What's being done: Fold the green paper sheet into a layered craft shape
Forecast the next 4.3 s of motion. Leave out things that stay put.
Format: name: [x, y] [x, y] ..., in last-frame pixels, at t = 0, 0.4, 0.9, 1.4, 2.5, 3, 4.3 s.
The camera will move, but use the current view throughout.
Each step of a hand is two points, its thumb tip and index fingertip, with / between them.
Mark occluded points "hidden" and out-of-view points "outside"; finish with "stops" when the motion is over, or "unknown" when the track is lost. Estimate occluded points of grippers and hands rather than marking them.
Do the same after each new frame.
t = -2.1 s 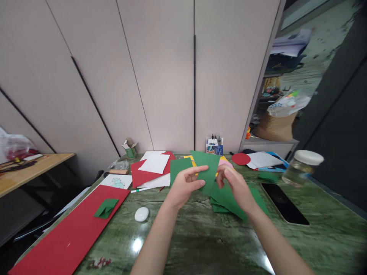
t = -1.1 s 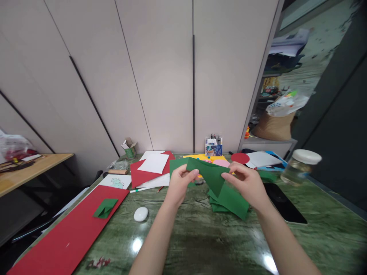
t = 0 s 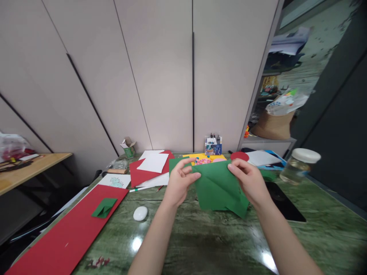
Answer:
green paper sheet with diagonal crease: [215, 186] [208, 181] [210, 194] [211, 198] [207, 191] [207, 198] [208, 199]
left hand: [201, 174]/[196, 161] [200, 173]/[200, 163] [207, 185]/[215, 175] [209, 184]/[214, 176] [199, 178]/[201, 171] [201, 183]/[203, 187] [200, 185]/[202, 190]
right hand: [228, 165]/[232, 173] [222, 167]/[224, 172] [214, 177]/[213, 180] [216, 180]/[219, 185] [213, 177]/[214, 182] [211, 180]/[214, 185] [213, 180]/[214, 186]

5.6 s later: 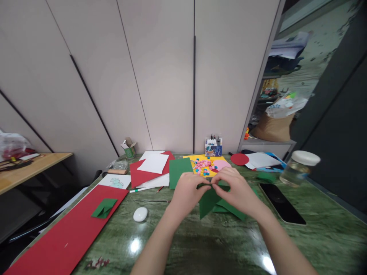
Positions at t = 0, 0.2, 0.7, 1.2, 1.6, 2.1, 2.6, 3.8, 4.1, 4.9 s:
green paper sheet with diagonal crease: [209, 200] [208, 201] [205, 193] [209, 199] [207, 209] [213, 205] [212, 201] [214, 197] [210, 195] [204, 194]
left hand: [211, 189]/[212, 187] [209, 187]/[210, 187] [203, 180]/[203, 181] [209, 186]/[210, 186] [206, 191]/[208, 193] [194, 188]/[195, 191] [193, 182]/[194, 185] [192, 178]/[192, 177] [206, 186]/[209, 177] [200, 179]/[200, 183]
right hand: [215, 184]/[215, 187] [219, 185]/[218, 187] [236, 176]/[235, 179] [219, 188]/[216, 188] [215, 192]/[213, 193] [223, 188]/[221, 190] [224, 185]/[221, 187] [227, 181]/[226, 183] [221, 181]/[217, 177] [230, 182]/[229, 185]

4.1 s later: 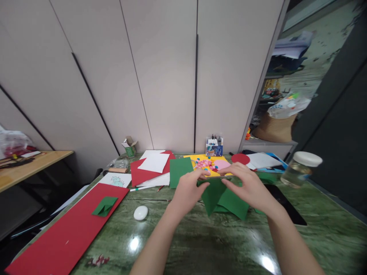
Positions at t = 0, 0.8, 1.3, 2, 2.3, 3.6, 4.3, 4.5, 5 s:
green paper sheet with diagonal crease: [212, 194] [206, 194] [208, 189] [206, 199] [205, 199] [219, 202] [211, 190] [206, 190] [200, 212]
left hand: [208, 185]/[211, 177] [202, 179]/[202, 182] [200, 174]/[195, 174] [206, 183]/[204, 182] [206, 183]/[203, 184] [214, 201]/[211, 197] [201, 183]/[207, 180] [195, 184]/[203, 185] [204, 189]/[205, 193]
right hand: [223, 180]/[219, 177] [232, 182]/[231, 185] [224, 177]/[222, 183] [217, 181]/[214, 181] [220, 184]/[220, 188] [212, 194]/[205, 181] [216, 183]/[215, 181] [220, 184]/[216, 183] [216, 188]/[208, 185]

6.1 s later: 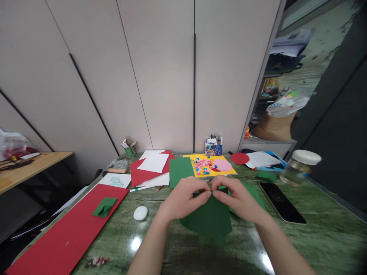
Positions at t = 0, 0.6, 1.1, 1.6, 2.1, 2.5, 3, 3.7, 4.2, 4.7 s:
green paper sheet with diagonal crease: [208, 215] [211, 217] [210, 206] [210, 199] [206, 177] [211, 177] [212, 177] [208, 170] [203, 167] [203, 169]
left hand: [209, 193]/[208, 201] [208, 191]/[208, 196] [205, 182]/[199, 189] [202, 184]/[198, 179] [192, 170]/[199, 169] [207, 185]/[209, 168] [207, 185]/[208, 167] [203, 180]/[201, 161] [199, 178]/[202, 168] [203, 182]/[207, 175]
right hand: [214, 191]/[215, 196] [213, 185]/[217, 191] [217, 175]/[220, 182] [218, 175]/[219, 178] [231, 162]/[232, 171] [238, 161]/[238, 167] [240, 161]/[240, 168] [235, 160]/[230, 162] [230, 164]/[230, 167] [232, 163]/[234, 169]

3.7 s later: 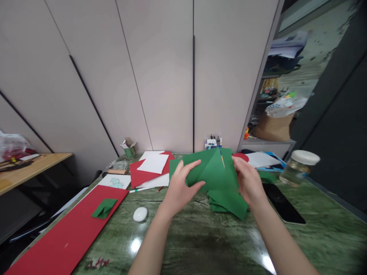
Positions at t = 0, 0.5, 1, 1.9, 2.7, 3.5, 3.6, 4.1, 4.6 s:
green paper sheet with diagonal crease: [206, 170] [201, 168] [202, 170] [202, 169] [196, 167] [189, 163] [192, 164] [201, 179] [200, 179]
narrow green paper strip: hidden hidden hidden hidden [236, 162] [249, 193] stops
left hand: [202, 180]/[200, 162] [198, 178]/[201, 168] [202, 182]/[206, 176] [202, 182]/[206, 171] [196, 180]/[199, 169] [187, 171]/[185, 155] [189, 173]/[188, 156] [195, 177]/[197, 161] [194, 177]/[195, 158]
right hand: [233, 161]/[229, 163] [229, 165]/[229, 167] [231, 164]/[233, 170] [233, 164]/[238, 172] [238, 161]/[238, 166] [246, 178]/[250, 179] [244, 175]/[246, 176] [231, 201]/[230, 188] [227, 183]/[227, 179]

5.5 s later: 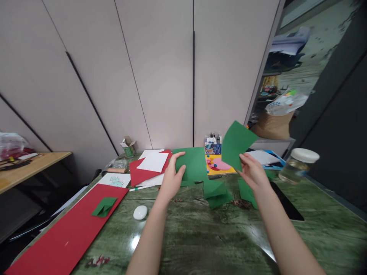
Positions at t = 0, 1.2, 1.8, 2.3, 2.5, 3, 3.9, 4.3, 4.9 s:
green paper sheet with diagonal crease: [192, 165] [201, 173] [205, 179] [204, 176] [203, 175] [203, 175] [190, 203] [201, 185] [210, 179]
plain green paper sheet: [237, 145] [202, 172] [199, 177] [199, 176] [198, 175] [195, 175] [195, 205] hidden hidden
left hand: [183, 165]/[184, 152] [189, 162]/[196, 157] [187, 163]/[196, 160] [185, 162]/[196, 157] [184, 162]/[196, 157] [184, 162]/[196, 158] [214, 181]/[214, 187] unknown
right hand: [239, 155]/[242, 157] [219, 171]/[217, 164] [222, 171]/[217, 159] [223, 169]/[219, 156] [223, 169]/[219, 156] [223, 168]/[218, 156] [208, 181]/[210, 179] [218, 172]/[224, 176] [225, 170]/[222, 168]

